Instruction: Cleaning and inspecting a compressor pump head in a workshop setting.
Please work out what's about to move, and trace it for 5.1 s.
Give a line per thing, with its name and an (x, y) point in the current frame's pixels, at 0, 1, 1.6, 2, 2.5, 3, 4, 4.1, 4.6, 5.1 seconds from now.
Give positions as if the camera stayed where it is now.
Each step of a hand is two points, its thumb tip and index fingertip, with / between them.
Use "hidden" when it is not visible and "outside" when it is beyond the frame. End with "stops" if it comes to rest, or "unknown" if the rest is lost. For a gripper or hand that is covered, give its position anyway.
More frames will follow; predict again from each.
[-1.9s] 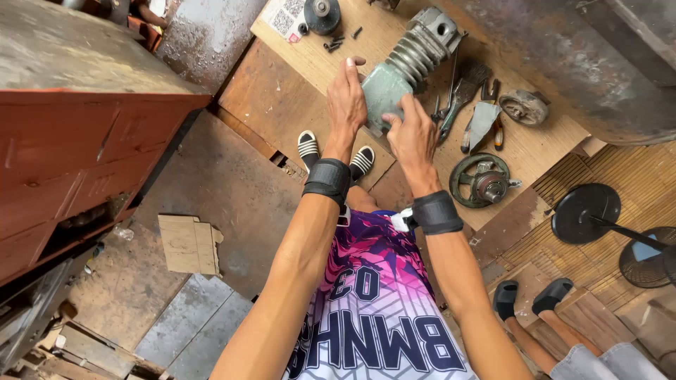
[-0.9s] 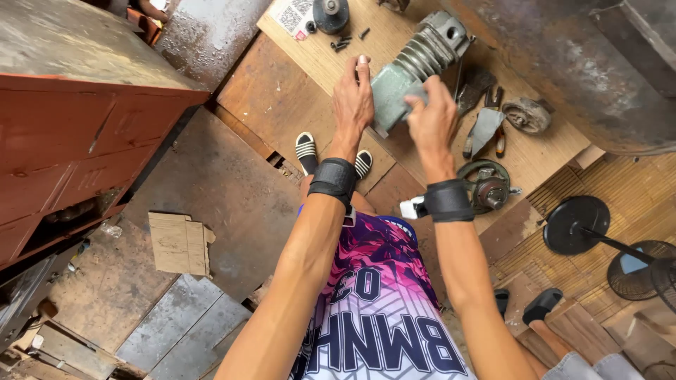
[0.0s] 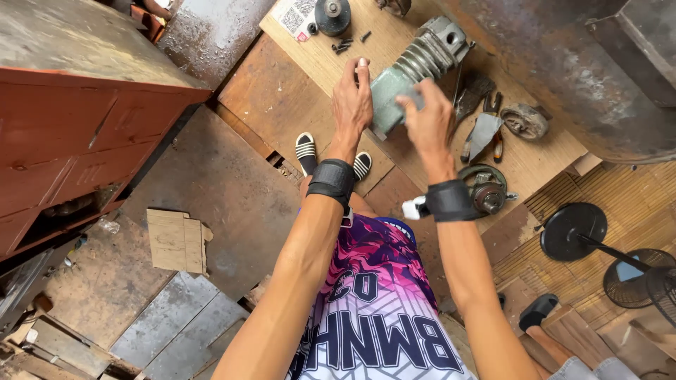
folded gray sandpaper piece: (412, 98) (411, 94) (405, 101) (412, 90) (389, 115) (393, 120) (372, 115) (378, 128) (376, 124) (374, 119)
left hand: (360, 62)/(365, 63) (357, 63)/(365, 64) (356, 60)/(363, 61) (357, 61)/(364, 62) (356, 62)/(366, 63) (359, 63)/(368, 65) (341, 67)/(354, 55) stops
right hand: (397, 98)/(415, 89) (398, 93)/(419, 83) (390, 99)/(408, 89) (398, 88)/(419, 80) (378, 116)/(394, 104) (387, 127)/(392, 110) (374, 114)/(369, 109) (375, 124)/(375, 117) (375, 121)/(373, 116) (374, 110)/(371, 106)

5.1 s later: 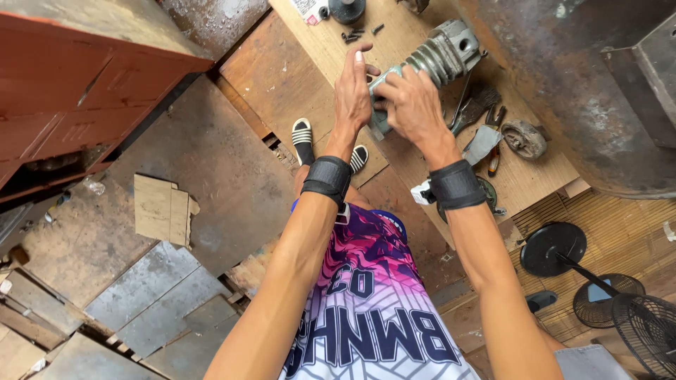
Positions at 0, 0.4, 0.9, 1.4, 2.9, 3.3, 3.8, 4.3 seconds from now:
green finned compressor pump head: (418, 71) (419, 69) (419, 70) (419, 74) (429, 38) (429, 33) (426, 40) (430, 42)
folded gray sandpaper piece: (380, 110) (379, 110) (381, 115) (383, 121) (352, 50) (363, 51) (364, 59) (401, 55)
left hand: (356, 55)/(370, 44) (356, 56)/(370, 45) (352, 57)/(371, 41) (347, 69)/(356, 39) (354, 40)/(353, 12) (366, 37)/(370, 40) (373, 61)/(375, 60) (409, 55)/(408, 43)
right hand: (382, 100)/(379, 96) (384, 96)/(378, 94) (384, 109)/(381, 105) (395, 115)/(377, 109) (413, 71)/(423, 57) (411, 64)/(434, 56) (408, 70)/(431, 62) (411, 70)/(433, 63)

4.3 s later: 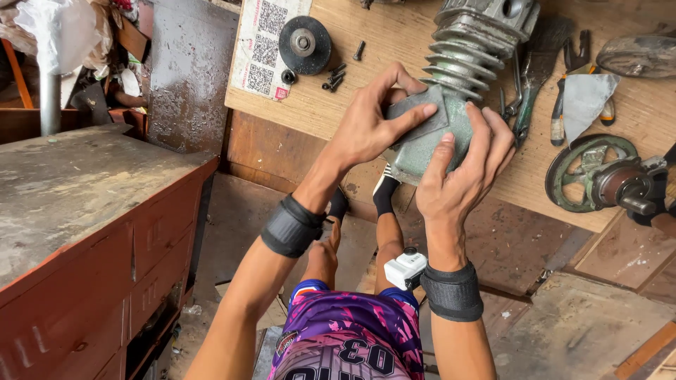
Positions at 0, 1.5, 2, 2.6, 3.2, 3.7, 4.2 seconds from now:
green finned compressor pump head: (454, 90) (466, 85) (468, 91) (440, 107) stops
folded gray sandpaper piece: (418, 115) (400, 133) (423, 119) (432, 97) (433, 162) (240, 256) (246, 289)
green-handled paintbrush: (536, 72) (536, 72) (536, 72) (536, 72) (536, 72) (503, 72) (538, 93)
left hand: (430, 111)/(418, 93) (412, 132)/(405, 119) (438, 121)/(419, 102) (444, 83)/(429, 63) (434, 186)/(408, 164) (250, 265)/(247, 253) (251, 294)/(249, 285)
right hand: (446, 135)/(469, 105) (473, 141)/(470, 110) (486, 146)/(498, 105) (501, 177)/(529, 153) (522, 157)/(530, 140) (491, 112)/(508, 110) (548, 127)/(565, 109)

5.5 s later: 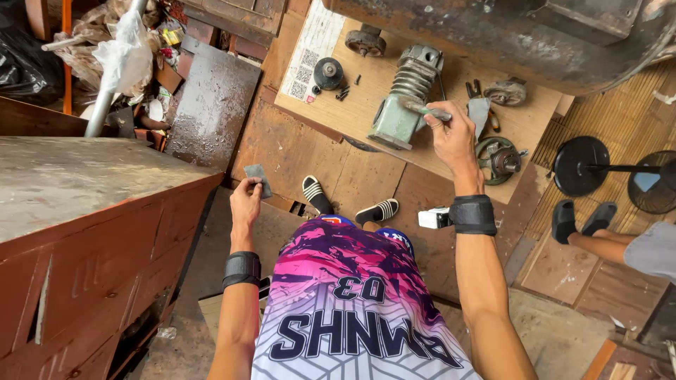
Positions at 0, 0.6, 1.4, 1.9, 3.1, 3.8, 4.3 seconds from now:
folded gray sandpaper piece: (258, 179) (262, 172) (258, 188) (290, 157) (339, 100) stops
green-handled paintbrush: (425, 109) (413, 168) (388, 176) (436, 157) (464, 100) stops
black-handled screwdriver: (438, 128) (438, 128) (438, 128) (438, 128) (436, 122) (428, 107) (461, 94)
left hand: (259, 183)/(259, 180) (262, 177)/(263, 174) (258, 192)/(258, 189) (286, 164)/(289, 156) (340, 142)/(339, 112) (403, 141)/(372, 116) (391, 149)/(367, 102)
right hand: (426, 115)/(432, 105) (419, 175)/(421, 173) (385, 187)/(389, 184) (423, 173)/(427, 168) (437, 130)/(446, 127) (434, 118)/(438, 111) (468, 107)/(469, 103)

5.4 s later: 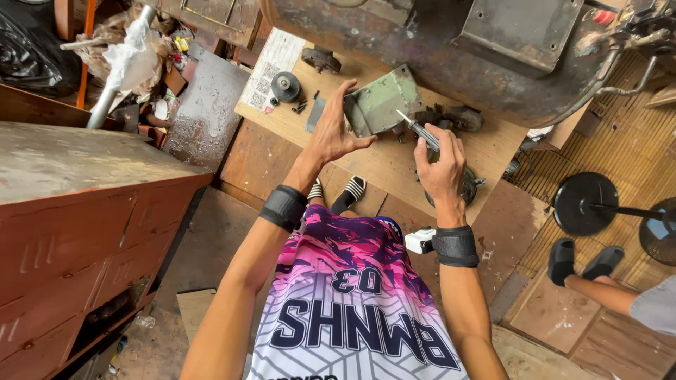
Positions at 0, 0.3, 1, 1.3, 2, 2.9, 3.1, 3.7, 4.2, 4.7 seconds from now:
green finned compressor pump head: (381, 103) (377, 100) (376, 96) (374, 98) (369, 104) (372, 107) (374, 109) (382, 109) (383, 118) (383, 134)
black-handled screwdriver: (419, 130) (384, 139) (371, 125) (367, 117) (365, 121) (392, 100) (412, 118) (438, 132) (443, 128) (427, 145)
left hand: (373, 140)/(352, 80) (371, 133)/(350, 80) (367, 125)/(352, 74) (364, 133)/(346, 82) (365, 139)/(339, 91) (370, 146)/(343, 91) (372, 141)/(350, 95) (381, 140)/(366, 97) (377, 141)/(363, 100) (374, 161)/(363, 121)
right hand: (422, 141)/(428, 128) (395, 150)/(395, 133) (378, 137)/(380, 118) (372, 129)/(373, 109) (375, 134)/(371, 114) (397, 116)/(400, 95) (418, 133)/(422, 114) (431, 135)/(442, 127) (436, 123)/(440, 123) (410, 144)/(429, 129)

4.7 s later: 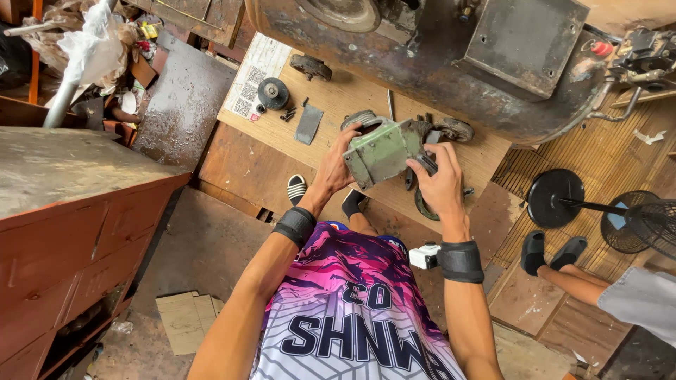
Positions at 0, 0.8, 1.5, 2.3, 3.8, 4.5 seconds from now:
green finned compressor pump head: (380, 150) (384, 155) (344, 133) (350, 122) (341, 121) (341, 119)
green-handled paintbrush: (419, 142) (419, 142) (419, 142) (419, 142) (419, 142) (397, 135)
black-handled screwdriver: (426, 163) (423, 160) (419, 158) (407, 143) (375, 152) (375, 152)
left hand: (370, 173)/(359, 133) (372, 177)/(364, 141) (359, 156)/(337, 121) (357, 145)/(339, 99) (337, 163)/(311, 130) (335, 164)/(308, 130)
right hand: (408, 161)/(427, 146) (415, 164)/(426, 145) (419, 160)/(420, 145) (405, 149)/(410, 135) (378, 150)/(387, 143) (396, 160)/(412, 150)

